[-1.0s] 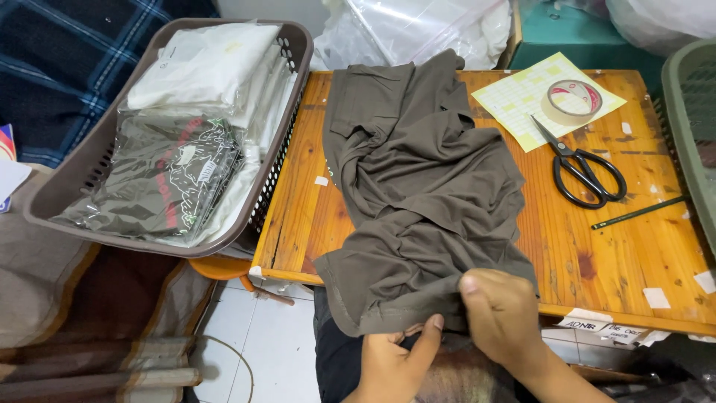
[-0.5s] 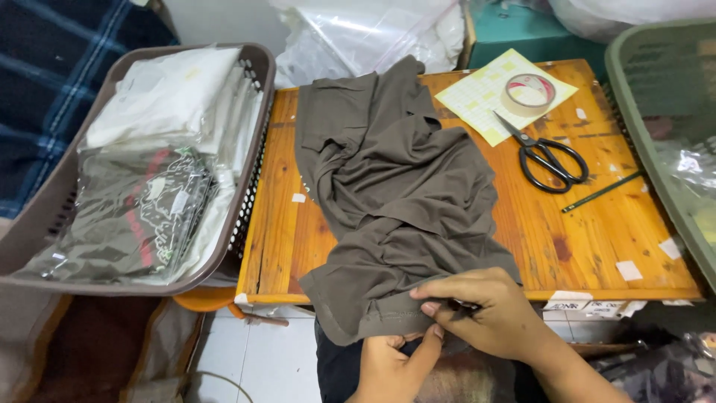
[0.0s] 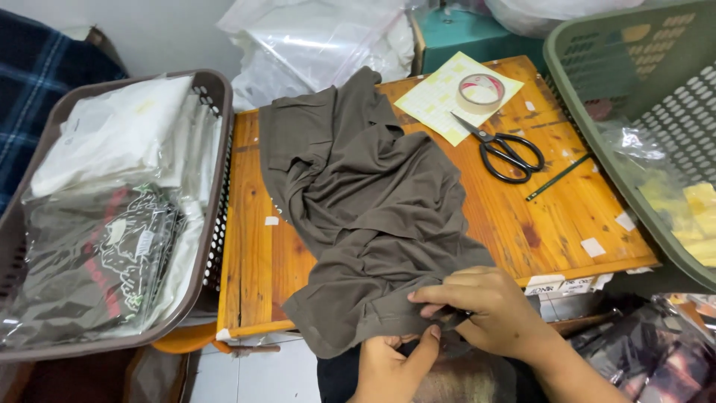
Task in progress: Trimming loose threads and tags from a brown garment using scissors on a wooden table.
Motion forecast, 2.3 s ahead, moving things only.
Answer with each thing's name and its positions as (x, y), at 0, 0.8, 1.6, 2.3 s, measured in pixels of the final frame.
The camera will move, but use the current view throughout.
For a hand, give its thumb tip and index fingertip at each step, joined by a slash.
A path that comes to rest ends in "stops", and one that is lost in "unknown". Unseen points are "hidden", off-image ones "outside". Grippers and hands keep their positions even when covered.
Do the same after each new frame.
left hand: (436, 325)/(436, 313) (457, 322)/(469, 329) (405, 341)/(416, 318) (389, 307)/(416, 290)
right hand: (445, 302)/(414, 299) (469, 282)/(447, 282) (486, 266)/(482, 262) (630, 247)/(615, 235)

